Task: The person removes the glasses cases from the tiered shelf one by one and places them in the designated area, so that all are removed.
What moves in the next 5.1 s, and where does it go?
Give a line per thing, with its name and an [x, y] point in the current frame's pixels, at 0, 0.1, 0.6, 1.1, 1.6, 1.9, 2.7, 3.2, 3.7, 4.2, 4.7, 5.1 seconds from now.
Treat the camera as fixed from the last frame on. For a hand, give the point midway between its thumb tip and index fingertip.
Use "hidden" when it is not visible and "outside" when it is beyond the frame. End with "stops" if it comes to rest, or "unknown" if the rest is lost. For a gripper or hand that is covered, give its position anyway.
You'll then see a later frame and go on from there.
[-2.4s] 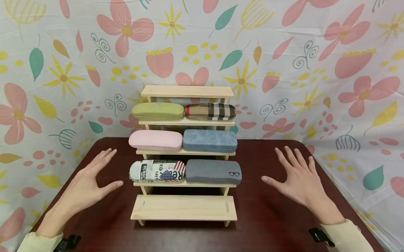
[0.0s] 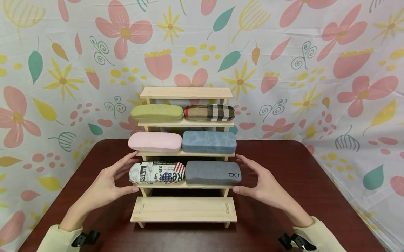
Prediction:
gray glasses case: [213, 172] [213, 172] [213, 172] [213, 172] [214, 172] [216, 172] [217, 173] [217, 173] [219, 174] [228, 174] [243, 172] [256, 169]
right hand: [240, 171] [240, 171] [237, 173] [236, 172] [236, 173] [238, 173] [238, 173] [239, 174] [241, 175] [251, 175] [265, 173] [279, 170]

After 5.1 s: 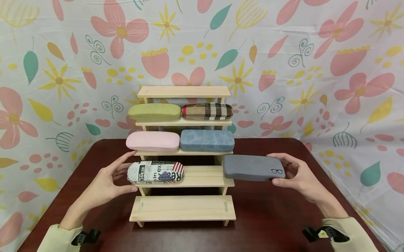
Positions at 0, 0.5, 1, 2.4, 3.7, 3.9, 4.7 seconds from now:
gray glasses case: [254, 167] [266, 168] [263, 164] [249, 158] [246, 156] [245, 156] [242, 154]
right hand: [277, 168] [288, 168] [285, 164] [267, 156] [262, 155] [262, 155] [259, 154]

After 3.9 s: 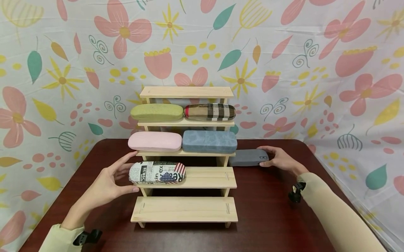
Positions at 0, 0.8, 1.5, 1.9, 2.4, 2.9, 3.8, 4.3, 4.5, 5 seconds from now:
right hand: [265, 156] [261, 156] [263, 155] [264, 155] [264, 155] [266, 154] [271, 162] [268, 173] [267, 174] [259, 176]

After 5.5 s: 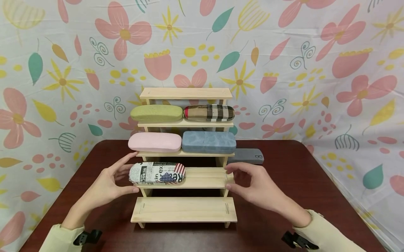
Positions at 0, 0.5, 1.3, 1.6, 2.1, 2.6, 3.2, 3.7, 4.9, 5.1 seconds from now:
newspaper and flag print glasses case: [157, 173] [157, 173] [158, 173] [157, 173] [159, 173] [163, 175] [166, 176] [176, 178] [185, 180] [187, 179]
right hand: [231, 178] [195, 178] [183, 174] [182, 173] [182, 174] [187, 175] [188, 177] [198, 178] [205, 179] [207, 179]

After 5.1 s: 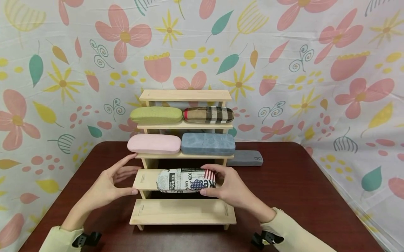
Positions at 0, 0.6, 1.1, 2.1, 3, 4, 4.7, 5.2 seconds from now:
newspaper and flag print glasses case: [186, 181] [197, 181] [207, 182] [239, 177] [269, 175] [256, 176] [249, 173] [247, 173]
right hand: [207, 180] [217, 180] [228, 181] [261, 179] [290, 176] [274, 175] [266, 172] [264, 171]

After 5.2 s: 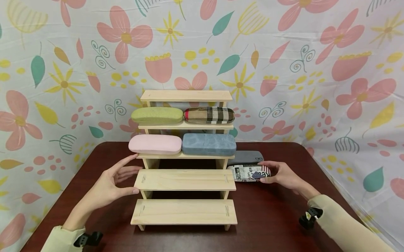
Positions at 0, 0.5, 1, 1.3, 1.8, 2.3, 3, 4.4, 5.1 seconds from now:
right hand: [265, 171] [265, 173] [266, 172] [266, 172] [266, 173] [266, 173] [270, 174] [251, 153] [240, 146]

